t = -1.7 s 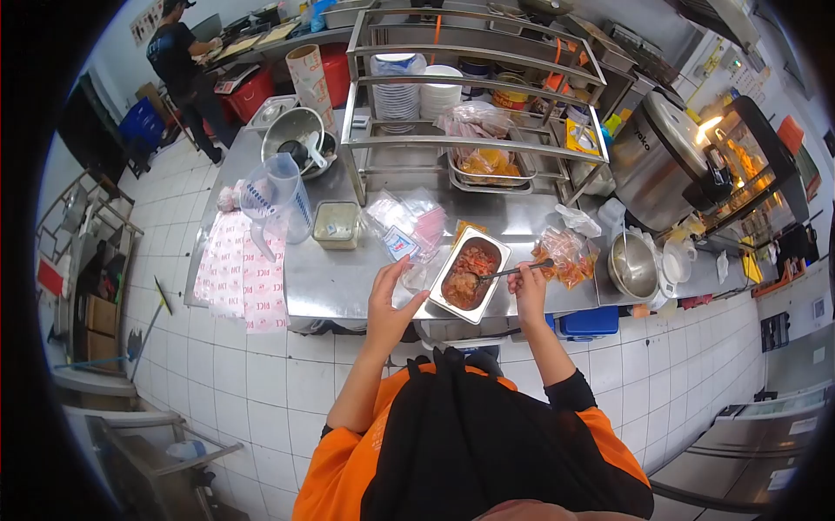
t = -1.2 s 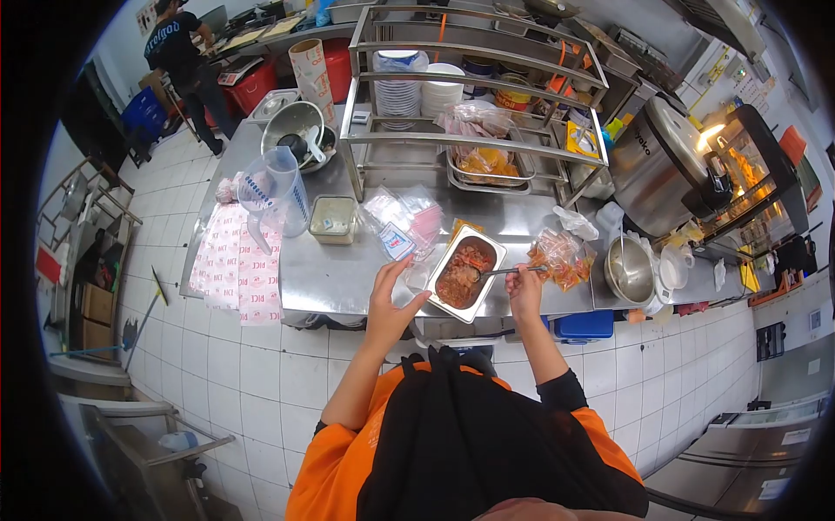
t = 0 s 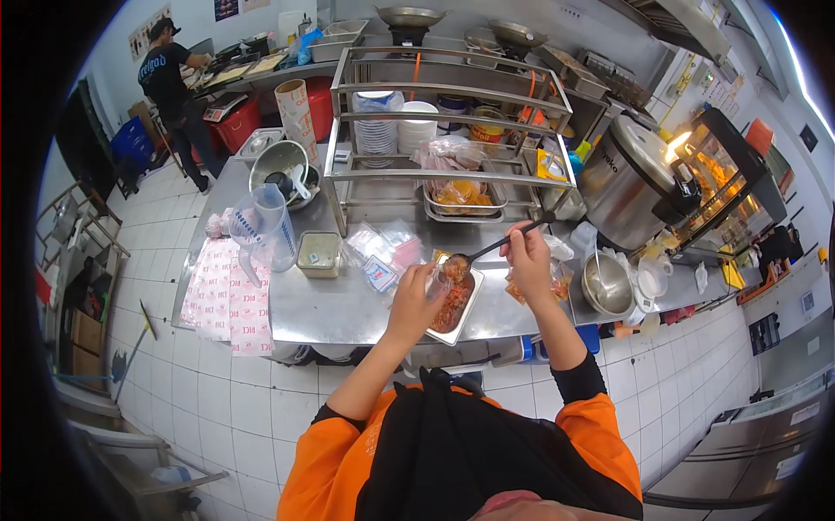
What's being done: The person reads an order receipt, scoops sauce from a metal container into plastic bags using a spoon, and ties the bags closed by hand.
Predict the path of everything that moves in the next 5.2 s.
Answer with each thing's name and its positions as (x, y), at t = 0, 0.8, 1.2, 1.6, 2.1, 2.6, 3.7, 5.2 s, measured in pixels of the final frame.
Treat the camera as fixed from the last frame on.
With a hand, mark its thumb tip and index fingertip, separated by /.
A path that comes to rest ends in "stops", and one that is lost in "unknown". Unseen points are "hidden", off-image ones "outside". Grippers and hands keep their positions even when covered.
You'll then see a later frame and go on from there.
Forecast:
black long-handled spoon: (497, 245) (472, 253) (466, 258) (465, 262) (494, 251) (462, 266) stops
small clear plastic bag: (440, 280) (445, 278) (441, 279) (439, 279) (436, 275) (426, 280) (443, 301) (502, 284)
left hand: (444, 291)/(433, 266) (452, 287)/(442, 266) (449, 287)/(437, 264) (448, 285)/(435, 265) (442, 283)/(429, 262) (403, 267)/(422, 255) (433, 289)/(438, 287) (422, 247)/(420, 228)
right hand: (512, 232)/(508, 236) (474, 256)/(478, 252) (470, 260)/(470, 257) (470, 268)/(466, 263) (498, 254)/(498, 249) (451, 281)/(452, 265) (453, 292)/(455, 288) (525, 279)/(526, 279)

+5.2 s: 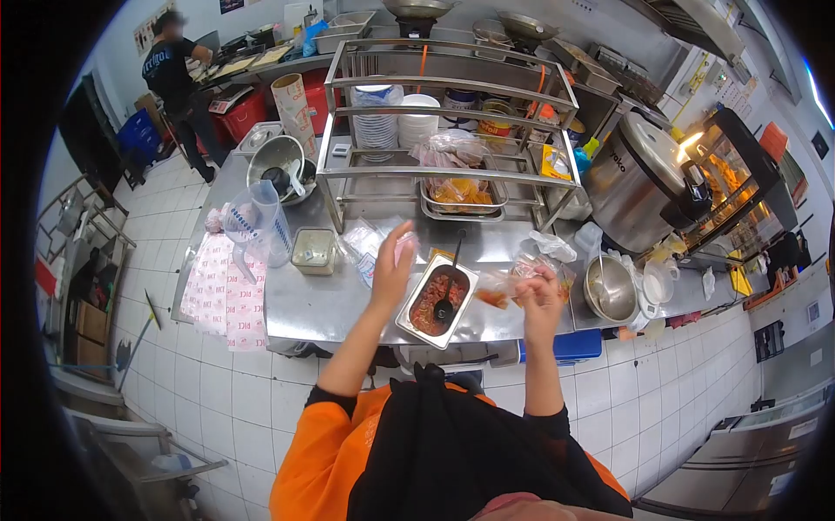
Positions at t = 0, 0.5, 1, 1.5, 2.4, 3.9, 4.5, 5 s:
black long-handled spoon: (451, 276) (451, 276) (451, 276) (451, 276) (451, 276) (451, 276) (450, 306) (443, 327)
small clear plastic bag: (496, 289) (518, 290) hidden hidden hidden hidden hidden hidden
small clear plastic bag: hidden hidden (408, 263) (410, 339) (427, 345) (391, 328) (360, 327) (394, 342)
left hand: (412, 249)/(411, 229) (397, 247)/(394, 243) (404, 260)/(399, 258) (408, 322)/(408, 315) (416, 350)/(408, 354) (404, 341)/(401, 304) (371, 338)/(359, 307) (401, 348)/(397, 327)
right hand: (518, 285)/(520, 285) (548, 303)/(579, 297) (487, 303)/(501, 274) (421, 339)/(421, 340) (437, 346)/(441, 344) (432, 300)/(424, 297) (449, 305)/(454, 299) (450, 335)/(446, 331)

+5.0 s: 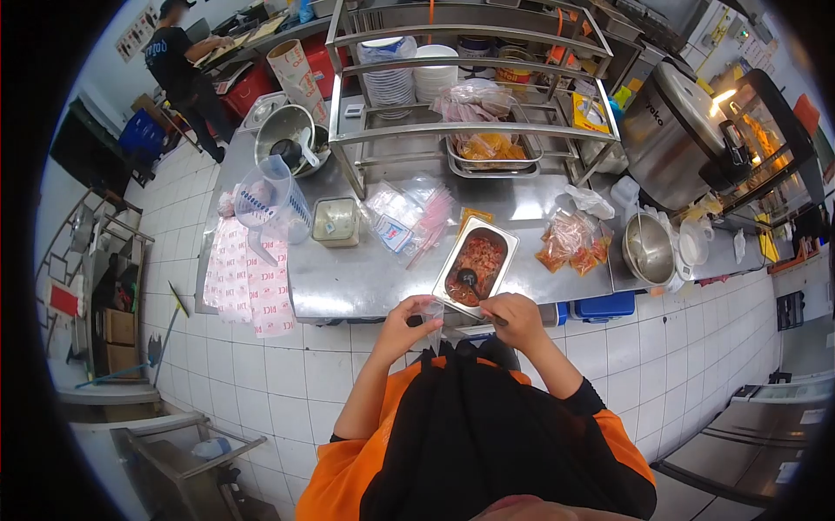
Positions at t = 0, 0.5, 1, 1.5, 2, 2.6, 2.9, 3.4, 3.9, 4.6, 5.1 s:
black long-handled spoon: (483, 300) (486, 303) (501, 289) (499, 286) (491, 302) (513, 275) (495, 283) (507, 285) (514, 274) (520, 270) (525, 264)
small clear plastic bag: (431, 318) (431, 322) (431, 322) (432, 322) (428, 319) (420, 317) (415, 314) (418, 312) (413, 315) (408, 308) (406, 304)
left hand: (439, 324)/(433, 300) (438, 325)/(434, 302) (438, 323)/(435, 299) (439, 324)/(436, 302) (432, 325)/(429, 300) (426, 324)/(422, 297) (421, 322)/(418, 296) (425, 322)/(422, 295) (418, 322)/(412, 293) (417, 321)/(403, 284) (413, 315)/(398, 280)
right hand: (491, 308)/(487, 304) (491, 306)/(492, 304) (512, 292)/(506, 293) (513, 281)/(504, 286) (502, 300)/(494, 302) (536, 270)/(522, 274) (503, 286)/(500, 286) (530, 278)/(516, 282) (541, 268)/(529, 271) (546, 262)/(534, 267) (550, 257)/(538, 262)

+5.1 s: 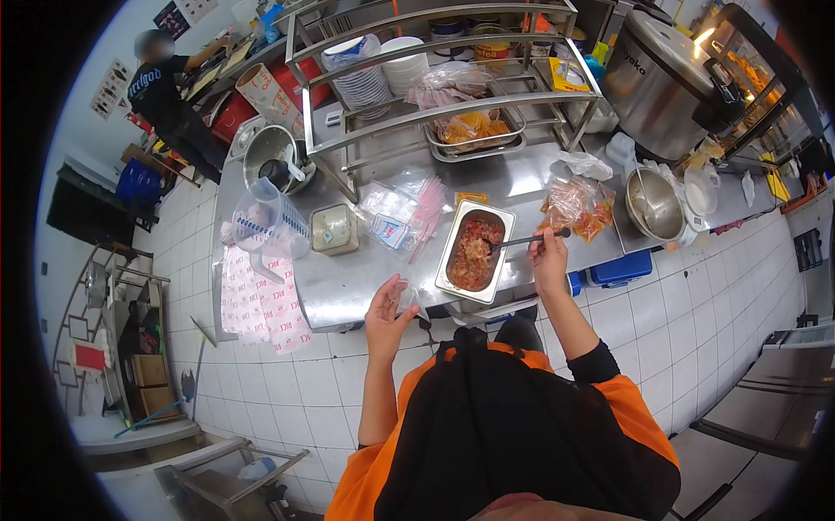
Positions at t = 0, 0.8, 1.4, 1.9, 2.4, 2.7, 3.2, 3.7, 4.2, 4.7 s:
black long-handled spoon: (524, 240) (525, 246) (524, 246) (528, 225) (509, 257) (508, 255) (508, 256) (501, 265) (510, 263) (508, 259)
small clear plastic bag: (408, 300) (422, 288) (422, 279) (458, 241) (462, 240) (459, 240) (452, 242) stops
left hand: (417, 310)/(397, 277) (438, 300)/(416, 269) (442, 288)/(418, 255) (477, 249)/(451, 220) (480, 245)/(455, 218) (477, 242)/(454, 218) (474, 243)/(450, 216) stops
right hand: (549, 228)/(538, 236) (549, 236)/(538, 243) (555, 233)/(542, 240) (563, 226)/(548, 229) (509, 268)/(512, 265) (511, 268)/(514, 266) (509, 270)/(513, 264) (503, 284)/(507, 281) (512, 276)/(518, 272) (510, 273)/(515, 269)

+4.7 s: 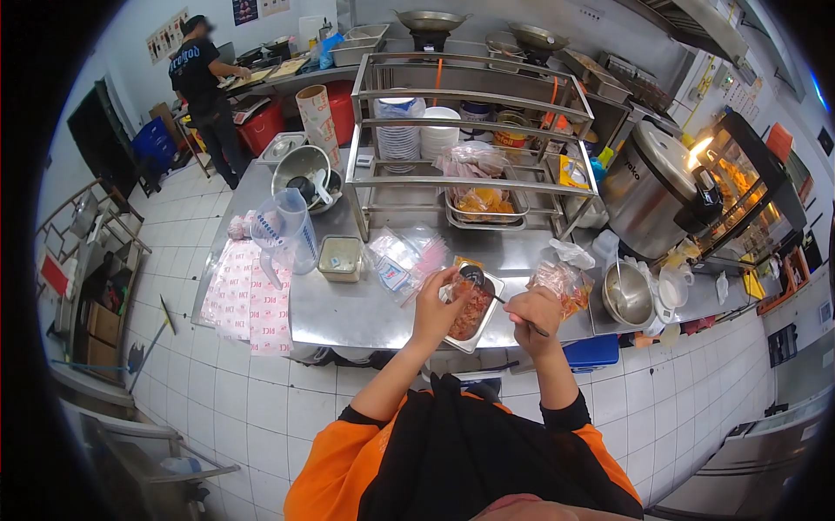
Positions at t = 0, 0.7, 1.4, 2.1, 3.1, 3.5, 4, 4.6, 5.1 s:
black long-handled spoon: (502, 302) (486, 298) (471, 278) stops
small clear plastic bag: (454, 289) (454, 273) (465, 307) (486, 316) (571, 304) (564, 305) stops
small clear plastic bag: hidden hidden hidden hidden hidden hidden (498, 279) (490, 306) (483, 317)
left hand: (468, 294)/(455, 269) (458, 276)/(450, 250) (450, 292)/(455, 288) (487, 304)/(489, 306) (430, 242)/(428, 231) (423, 241)/(419, 242) (483, 274)/(479, 276) (475, 304)/(462, 302) (478, 328)/(472, 325)
right hand: (503, 311)/(508, 309) (503, 283)/(501, 280) (483, 295)/(485, 293) (498, 306)/(501, 301) (569, 309)/(589, 294) (576, 309)/(587, 296) (516, 298)/(513, 283) (491, 326)/(489, 328) (496, 319)/(497, 321)

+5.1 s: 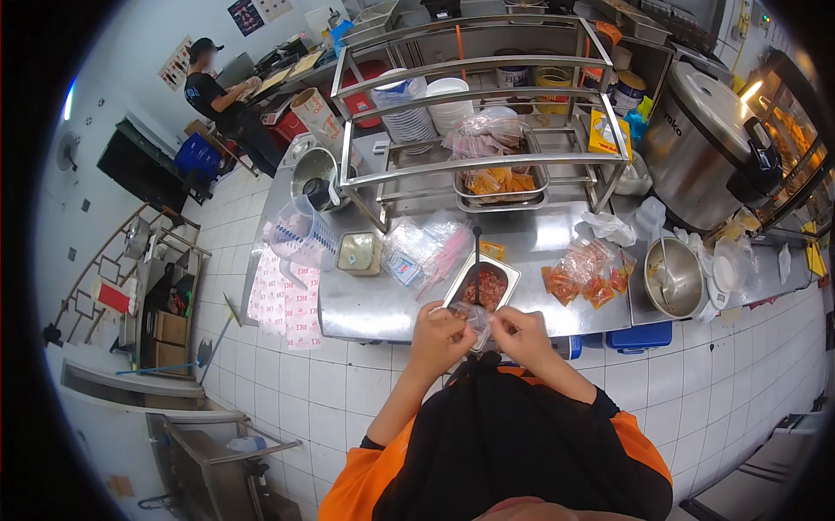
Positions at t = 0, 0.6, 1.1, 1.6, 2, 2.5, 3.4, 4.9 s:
black long-handled spoon: (478, 271) (478, 271) (478, 271) (477, 275) (501, 288) (495, 307) (515, 302) (532, 286)
small clear plastic bag: (475, 323) (481, 342) (464, 340) (413, 324) (435, 344) (439, 342) stops
left hand: (470, 334)/(464, 331) (496, 349)/(482, 307) (477, 354)/(478, 311) (414, 317)/(417, 308) (416, 322)/(443, 320) (423, 322)/(446, 320) stops
right hand: (489, 326)/(491, 327) (489, 341)/(490, 333) (468, 382)/(476, 349) (474, 267)/(484, 250) (502, 295)/(502, 290) (499, 321)/(497, 316) (524, 298)/(521, 301) (553, 274)/(543, 282)

